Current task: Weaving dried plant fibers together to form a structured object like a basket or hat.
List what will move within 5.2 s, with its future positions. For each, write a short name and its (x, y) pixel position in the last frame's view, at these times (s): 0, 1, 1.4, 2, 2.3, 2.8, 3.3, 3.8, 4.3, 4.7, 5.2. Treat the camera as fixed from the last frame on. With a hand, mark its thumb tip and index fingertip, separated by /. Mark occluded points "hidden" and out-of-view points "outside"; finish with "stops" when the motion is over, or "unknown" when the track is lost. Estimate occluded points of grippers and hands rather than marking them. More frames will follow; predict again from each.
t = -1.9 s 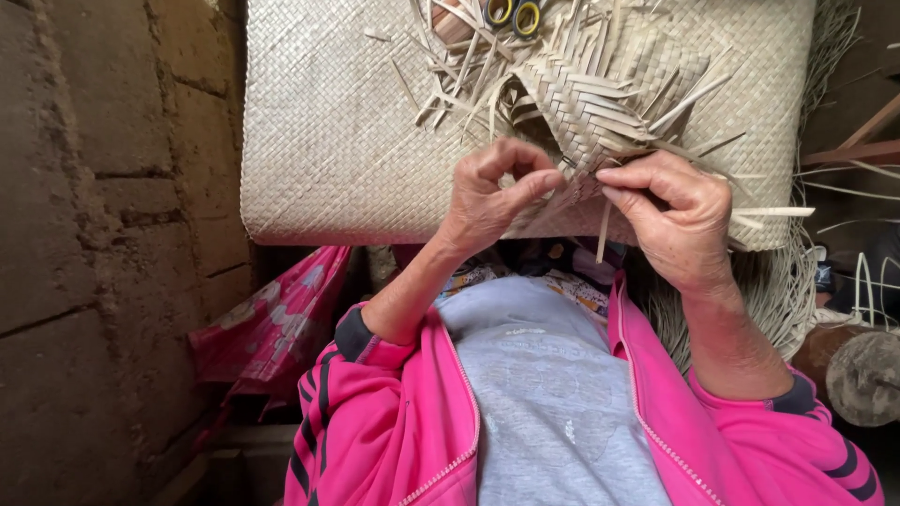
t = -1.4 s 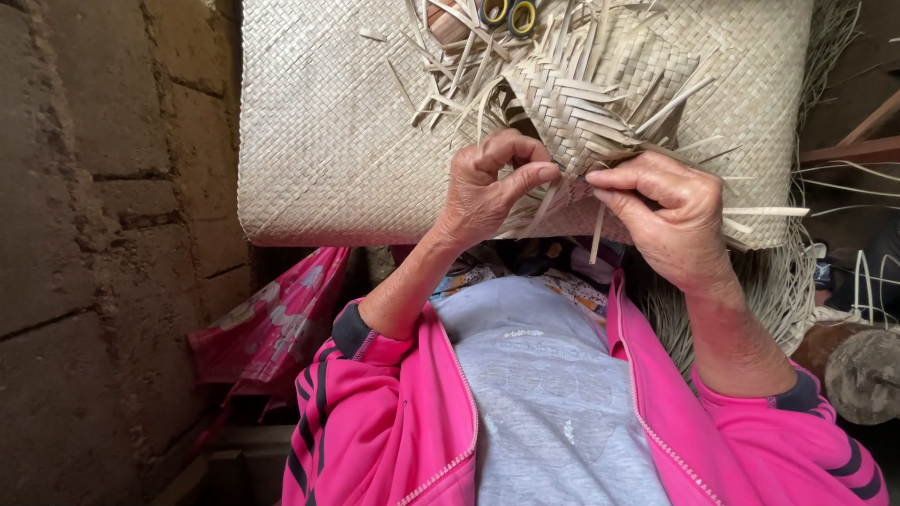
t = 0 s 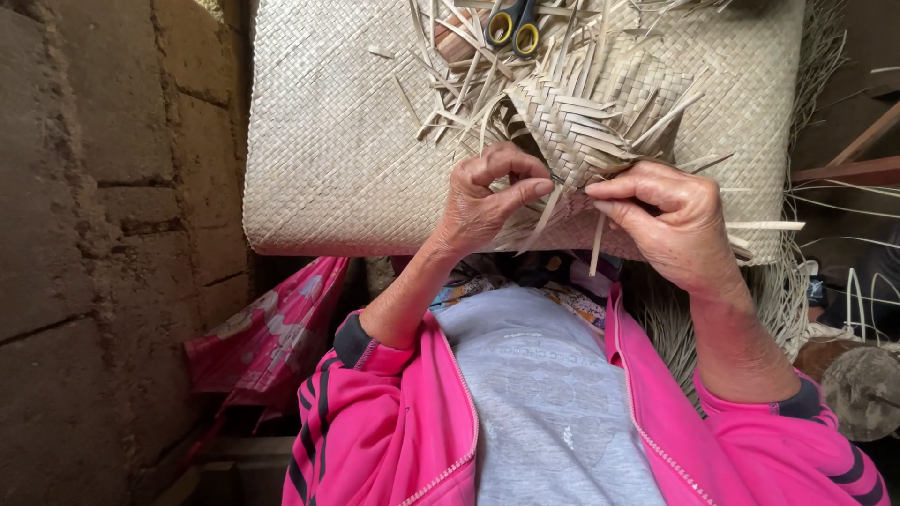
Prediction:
partly woven palm-leaf basket: (588, 136) (584, 131) (584, 127) (586, 118) (592, 116) (594, 120) (578, 109) (561, 96) (562, 100) (566, 112) (575, 115)
slim weaving tool with brown handle: (734, 250) (731, 251) (725, 268) (727, 283) (745, 302) (758, 300) (748, 278) (743, 253) (750, 246) (729, 237) (731, 235)
left hand: (555, 184)/(550, 176) (551, 181)/(537, 155) (533, 163)/(514, 141) (560, 170)/(557, 175) (564, 169)/(561, 172) (563, 185)/(555, 169) (546, 154)/(537, 182) (536, 132)/(535, 167) (537, 150)/(530, 185) (547, 139)/(540, 177) (523, 165)/(533, 139)
right hand: (591, 198)/(588, 188) (596, 196)/(577, 180) (601, 200)/(574, 177) (625, 211)/(587, 177) (655, 230)/(612, 191) (638, 221)/(615, 186) (626, 195)/(615, 169) (618, 192)/(583, 174) (625, 194)/(587, 179) (600, 192)/(580, 187) (594, 184)/(585, 182)

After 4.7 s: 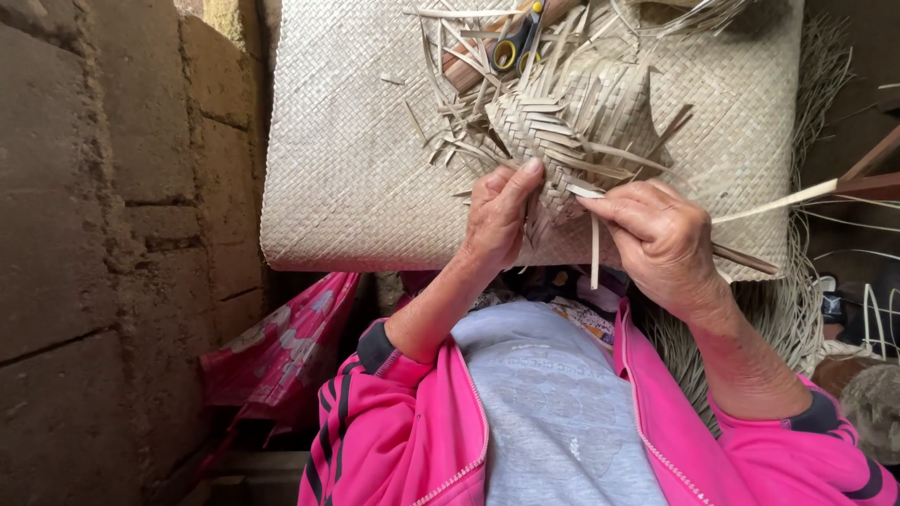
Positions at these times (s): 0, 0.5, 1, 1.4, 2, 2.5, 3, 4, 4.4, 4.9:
left hand: (549, 159)/(543, 196) (527, 184)/(536, 160) (549, 209)/(552, 199) (549, 196)/(546, 182) (552, 196)/(545, 185) (560, 192)/(549, 180) (556, 199)/(547, 180) (549, 196)/(544, 187) (554, 194)/(546, 181) (545, 192)/(539, 178)
right hand: (602, 209)/(582, 204) (596, 202)/(587, 199) (591, 208)/(581, 201) (592, 205)/(583, 197) (585, 207)/(583, 201) (582, 208)/(575, 203) (583, 207)/(579, 202) (583, 208)/(584, 200) (574, 208)/(571, 202) (575, 204)/(577, 198)

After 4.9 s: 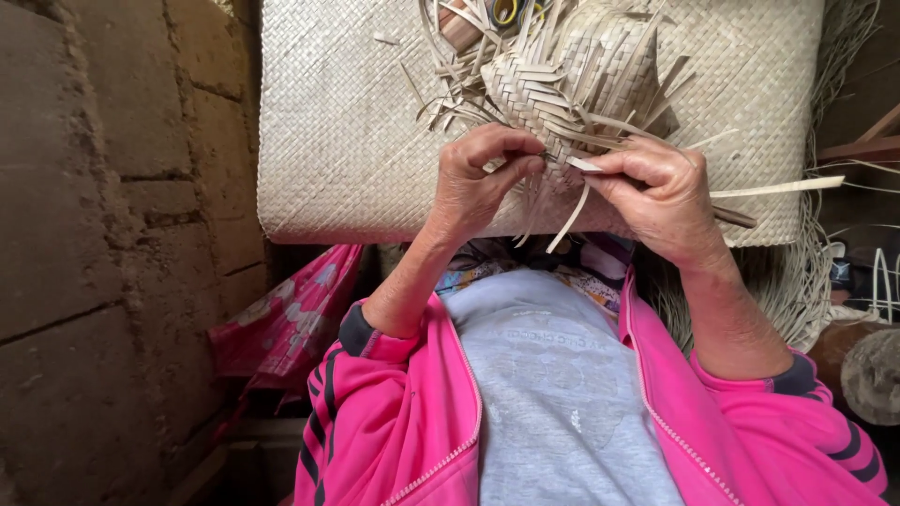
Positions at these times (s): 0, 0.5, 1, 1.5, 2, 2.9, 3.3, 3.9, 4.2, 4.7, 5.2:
partly woven palm-leaf basket: (567, 93) (575, 90) (575, 94) (568, 94) (576, 91) (587, 87) (592, 81) stops
slim weaving tool with brown handle: (726, 215) (727, 224) (717, 226) (706, 231) (713, 233) (714, 253) (715, 262) (724, 239) (729, 226) (739, 226) (749, 225)
left hand: (546, 161)/(540, 146) (552, 153)/(550, 150) (542, 161)/(536, 156) (534, 154)/(527, 149) (560, 159)/(545, 139) (579, 159)/(559, 138) (577, 146)/(564, 145) (583, 138)/(566, 143) (572, 120)/(550, 134) (534, 103)/(546, 115) (556, 124)/(552, 121)
right hand: (578, 173)/(580, 166) (583, 173)/(587, 166) (579, 179)/(584, 168) (571, 175)/(572, 167) (577, 167)/(579, 160) (585, 161)/(583, 150) (611, 172)/(586, 147) (634, 182)/(616, 144) (620, 138)/(597, 101) stops

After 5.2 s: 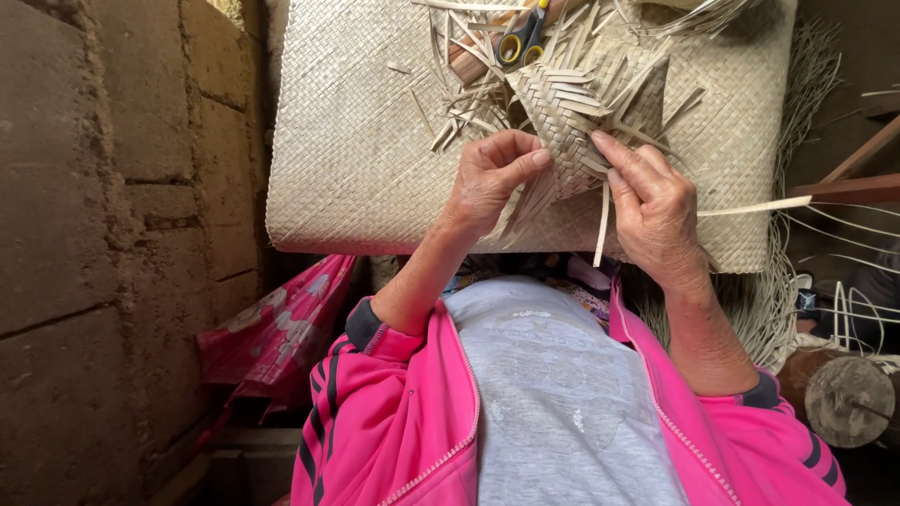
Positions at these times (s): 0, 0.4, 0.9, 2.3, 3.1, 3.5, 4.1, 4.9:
slim weaving tool with brown handle: (722, 254) (729, 254) (731, 256) (718, 241) (712, 243) (725, 221) (714, 240) (738, 226)
left hand: (554, 154)/(550, 151) (557, 153)/(551, 156) (556, 154)/(551, 154) (561, 156)/(554, 174) (555, 155)/(544, 176) (559, 166)/(536, 181) (558, 154)/(550, 175) (553, 157)/(542, 173)
right hand: (613, 166)/(594, 132) (614, 194)/(588, 173) (615, 195)/(582, 174) (593, 194)/(579, 181) (588, 193)/(578, 181) (592, 196)/(583, 187) (589, 191)/(577, 180) (608, 194)/(584, 180)

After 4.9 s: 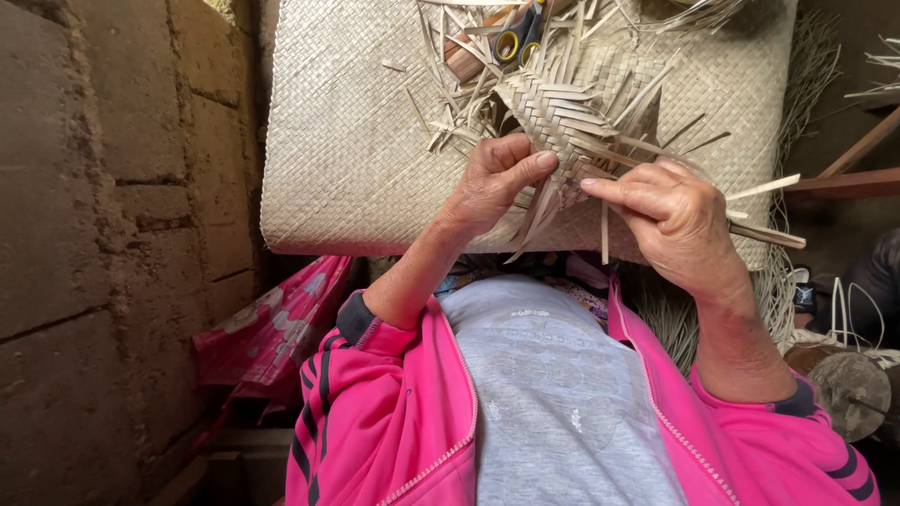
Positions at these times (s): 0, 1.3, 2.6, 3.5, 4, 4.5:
partly woven palm-leaf basket: (577, 126) (577, 119) (584, 106) stops
slim weaving tool with brown handle: (742, 229) (715, 234) (705, 231) (706, 229) stops
left hand: (553, 158)/(542, 174) (553, 140)/(538, 170) (539, 130)/(537, 169) (539, 169)/(533, 164) (546, 158)/(541, 151) (547, 155)/(538, 147)
right hand: (609, 196)/(585, 182) (584, 184)/(577, 172) (579, 173)/(568, 164) (575, 168)/(571, 159) (575, 174)/(568, 166) (572, 172)/(564, 162)

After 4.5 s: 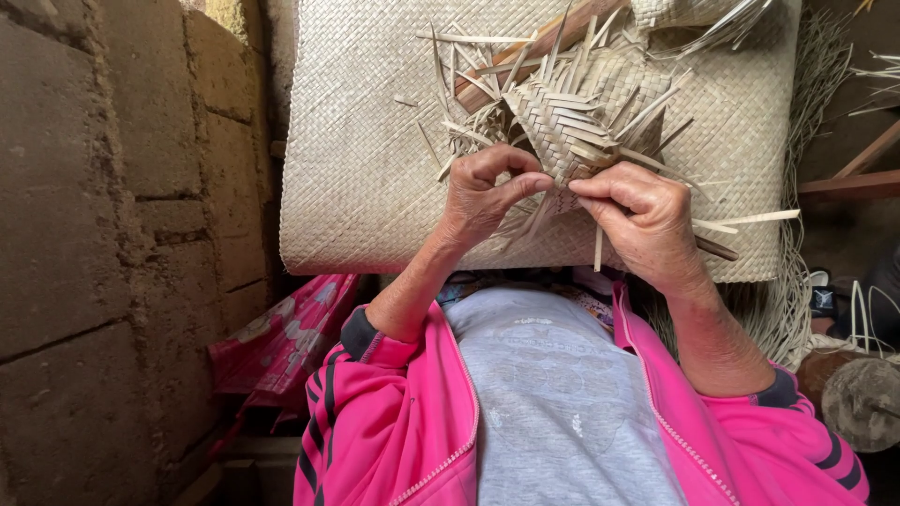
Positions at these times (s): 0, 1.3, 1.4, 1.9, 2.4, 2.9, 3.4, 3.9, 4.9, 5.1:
partly woven palm-leaf basket: (582, 129) (575, 125) (582, 122) (583, 114) (584, 120) (569, 109) (557, 104) (558, 113) stops
slim weaving tool with brown handle: (710, 246) (701, 269) (708, 277) (746, 316) (762, 319) (734, 260) (724, 248) (718, 237) (712, 233) (711, 232)
left hand: (551, 178)/(542, 169) (553, 175)/(546, 180) (558, 173)/(551, 181) (554, 161)/(550, 166) (567, 180)/(563, 154) (540, 141)/(541, 171) (529, 144)/(535, 160) (555, 148)/(553, 177) (540, 189)/(545, 178) (543, 186)/(540, 175)
right hand: (575, 194)/(567, 185) (599, 203)/(560, 176) (613, 209)/(567, 180) (663, 250)/(615, 211) (647, 230)/(632, 201) (614, 194)/(588, 180) (610, 187)/(580, 175) (598, 182)/(576, 179) (585, 188)/(583, 184) (584, 188)/(582, 184)

